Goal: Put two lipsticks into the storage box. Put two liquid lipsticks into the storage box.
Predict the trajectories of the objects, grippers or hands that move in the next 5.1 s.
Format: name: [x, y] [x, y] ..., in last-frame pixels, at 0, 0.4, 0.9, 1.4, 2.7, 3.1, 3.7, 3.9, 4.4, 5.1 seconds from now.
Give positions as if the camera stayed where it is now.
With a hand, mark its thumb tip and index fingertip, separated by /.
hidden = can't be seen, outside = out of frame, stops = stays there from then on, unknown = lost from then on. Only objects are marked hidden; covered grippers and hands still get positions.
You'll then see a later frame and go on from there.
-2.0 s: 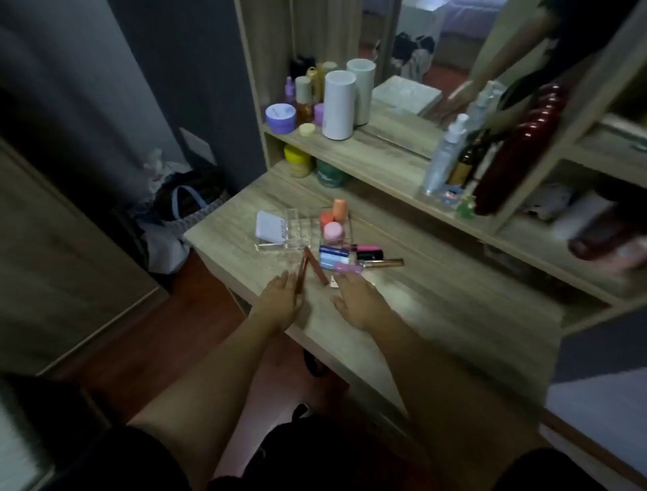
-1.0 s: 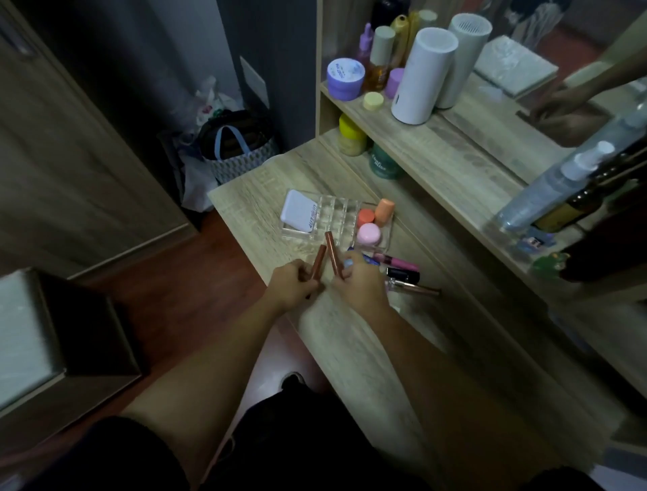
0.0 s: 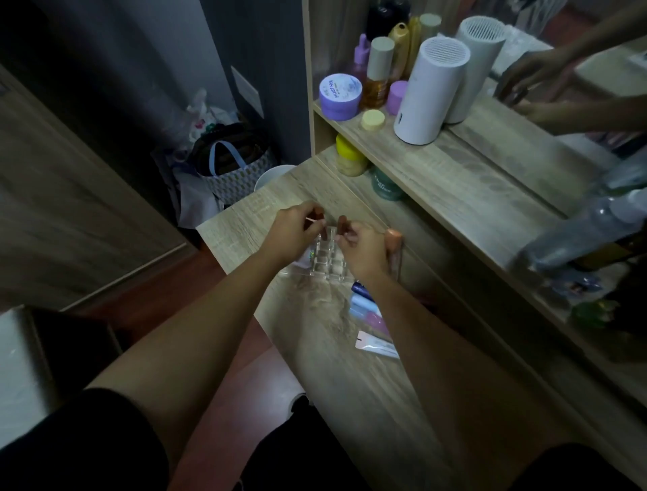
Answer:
pink liquid lipstick with blue cap: [368, 318] [368, 318] [368, 318] [368, 318] [374, 321] [371, 322] [324, 253] [313, 243] [317, 241] [323, 240]
rose-gold liquid lipstick: hidden hidden hidden hidden [417, 325] [413, 323] [395, 257] [379, 227] [364, 224] [359, 222]
left hand: [322, 220]/[320, 213] [324, 225]/[324, 216] [324, 227]/[325, 218] [326, 231]/[326, 220] [355, 331]/[360, 309] [355, 329]/[356, 308] [309, 255]/[308, 241] [303, 243]/[299, 229] [316, 246]/[314, 227] [324, 244]/[320, 233]
right hand: [339, 237]/[340, 229] [338, 238]/[340, 232] [337, 238]/[339, 228] [338, 233]/[340, 220] [440, 345]/[433, 318] [435, 337]/[427, 318] [384, 258]/[389, 255] [375, 230]/[375, 224] [359, 235]/[361, 228] [354, 229]/[358, 220]

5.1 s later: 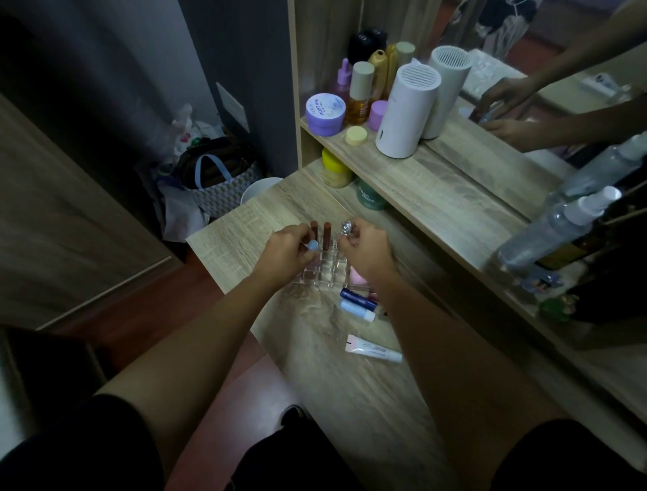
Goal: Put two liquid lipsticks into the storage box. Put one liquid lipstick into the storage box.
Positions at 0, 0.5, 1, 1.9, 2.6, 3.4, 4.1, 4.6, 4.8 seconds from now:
white squeeze tube of lip gloss: [373, 349] [373, 349] [373, 349] [373, 347] [370, 338] [370, 334] [365, 328] [323, 256] [323, 254]
hot pink liquid lipstick: [383, 295] [383, 295] [383, 295] [378, 294] [378, 300] [377, 302] [373, 287] [365, 254] [354, 248]
left hand: [313, 252]/[309, 242] [317, 250]/[309, 228] [351, 286]/[348, 273] [358, 354]/[356, 334] [356, 348]/[352, 339] [357, 343]/[353, 332] [351, 337]/[348, 329] [312, 260]/[310, 252] [316, 250]/[316, 243]
right hand: [341, 237]/[345, 229] [345, 237]/[356, 215] [407, 274]/[408, 257] [395, 302]/[391, 295] [389, 310]/[387, 300] [384, 314]/[380, 308] [395, 301]/[386, 295] [367, 259]/[369, 243] [356, 250]/[359, 236]

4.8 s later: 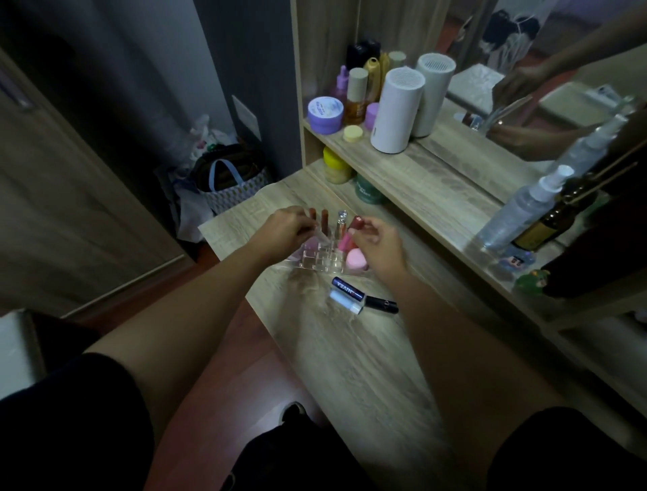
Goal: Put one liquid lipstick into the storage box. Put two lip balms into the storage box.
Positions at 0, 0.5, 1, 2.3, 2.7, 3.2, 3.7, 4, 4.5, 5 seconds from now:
light blue lip balm: [345, 302] [345, 302] [345, 302] [342, 307] [313, 307] [296, 247] [304, 248] [307, 249] stops
dark blue Nivea lip balm: [348, 290] [348, 290] [348, 290] [347, 289] [342, 289] [335, 253] [325, 250] [323, 252] stops
left hand: [312, 231]/[313, 226] [323, 224]/[322, 222] [325, 226]/[324, 221] [322, 307]/[325, 298] [298, 310]/[306, 296] [295, 251]/[293, 238] [304, 251]/[302, 244] [306, 253]/[305, 247] [309, 251]/[305, 248] [311, 285]/[307, 280]
right hand: [350, 233]/[352, 221] [342, 245]/[344, 231] [341, 246]/[342, 232] [357, 295]/[353, 286] [348, 293]/[344, 284] [330, 261]/[336, 250] [322, 262]/[326, 251] [323, 264]/[326, 252] [324, 264]/[327, 258] [343, 294]/[353, 269]

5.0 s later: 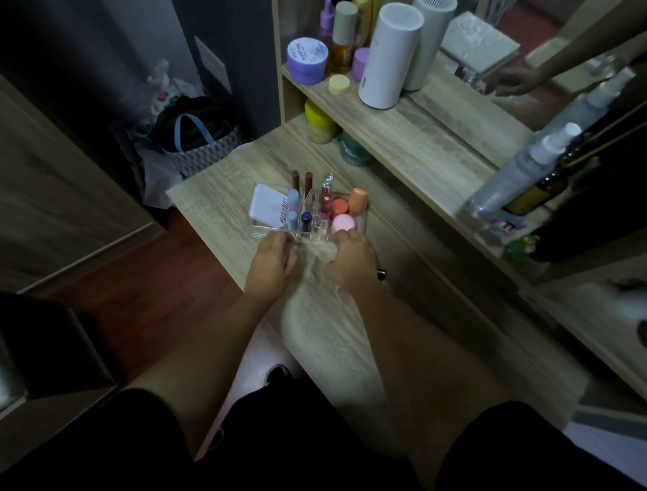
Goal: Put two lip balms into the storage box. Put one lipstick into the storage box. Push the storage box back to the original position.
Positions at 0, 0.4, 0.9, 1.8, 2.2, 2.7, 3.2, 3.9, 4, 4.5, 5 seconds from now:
slim brown lipstick: [295, 180] [295, 180] [295, 180] [295, 180] [295, 180] [295, 180] [295, 180] [296, 180] [296, 180] [301, 184] [344, 205]
slim brown lipstick: [308, 182] [308, 182] [308, 182] [308, 182] [308, 182] [308, 182] [308, 182] [308, 182] [309, 182] [314, 185] [358, 210]
pink liquid lipstick with blue cap: [293, 199] [293, 199] [293, 199] [293, 199] [293, 199] [293, 199] [293, 199] [294, 199] [293, 199] [297, 202] [335, 223]
rose-gold liquid lipstick: [328, 185] [328, 185] [328, 185] [328, 185] [328, 185] [328, 185] [328, 185] [327, 186] [327, 185] [331, 190] [376, 220]
white squeeze tube of lip gloss: [308, 202] [308, 202] [308, 202] [308, 202] [308, 202] [308, 202] [308, 202] [308, 203] [308, 203] [312, 206] [350, 231]
hot pink liquid lipstick: [326, 207] [326, 207] [326, 207] [326, 207] [326, 207] [326, 207] [326, 207] [324, 204] [324, 204] [328, 208] [367, 237]
light blue lip balm: [292, 220] [292, 220] [292, 220] [292, 220] [292, 220] [292, 220] [292, 220] [292, 221] [292, 221] [294, 222] [326, 243]
dark blue Nivea lip balm: [306, 221] [306, 221] [306, 221] [306, 221] [306, 221] [306, 221] [306, 221] [306, 221] [306, 222] [308, 224] [341, 249]
black lipstick: [380, 274] [355, 266] [338, 225] [326, 222] [326, 222] [325, 221] [321, 222] [321, 227] [320, 226] [323, 230] [354, 256]
clear acrylic storage box: [308, 215] [308, 215] [308, 215] [308, 215] [308, 215] [308, 215] [308, 215] [305, 217] [305, 216] [309, 219] [345, 242]
left hand: [295, 254]/[291, 248] [312, 287]/[306, 260] [310, 285]/[306, 257] [309, 284]/[306, 257] [309, 284]/[306, 257] [309, 285]/[306, 258] [302, 279]/[297, 257] [267, 228]/[260, 204] [263, 231]/[263, 202] [265, 233]/[274, 201] [298, 246]/[312, 212]
right hand: [329, 262]/[339, 236] [354, 269]/[358, 259] [333, 221]/[344, 210] [318, 226]/[327, 218] [319, 229]/[325, 217] [321, 231]/[326, 218] [317, 234]/[329, 218] [319, 245]/[366, 209] [319, 243]/[363, 207] [324, 247]/[364, 211] [352, 277]/[408, 249]

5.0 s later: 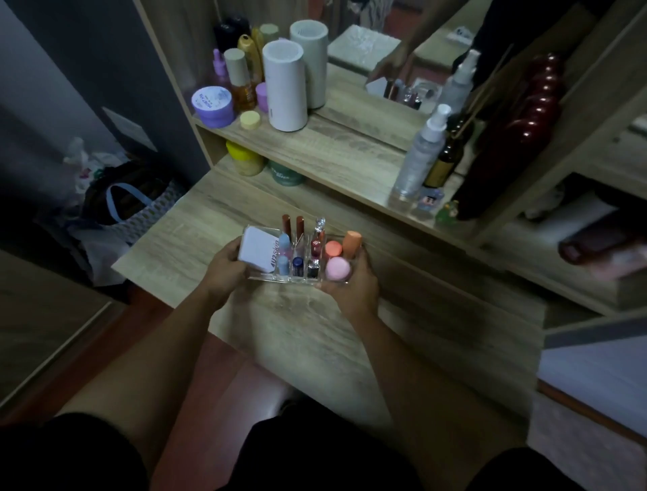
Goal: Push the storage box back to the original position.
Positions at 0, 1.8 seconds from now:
slim brown lipstick: [286, 225] [438, 265]
slim brown lipstick: [300, 226] [449, 273]
pink liquid lipstick with blue cap: [284, 244] [427, 281]
rose-gold liquid lipstick: [319, 229] [468, 283]
white squeeze tube of lip gloss: [300, 246] [440, 291]
hot pink liquid lipstick: [316, 247] [457, 298]
light blue lip balm: [282, 264] [415, 300]
dark blue Nivea lip balm: [297, 265] [428, 306]
black lipstick: [313, 267] [443, 314]
clear acrylic storage box: [299, 258] [434, 299]
left hand: [256, 275]/[261, 240] [385, 291]/[396, 265]
right hand: [316, 287]/[358, 246] [440, 335]/[481, 313]

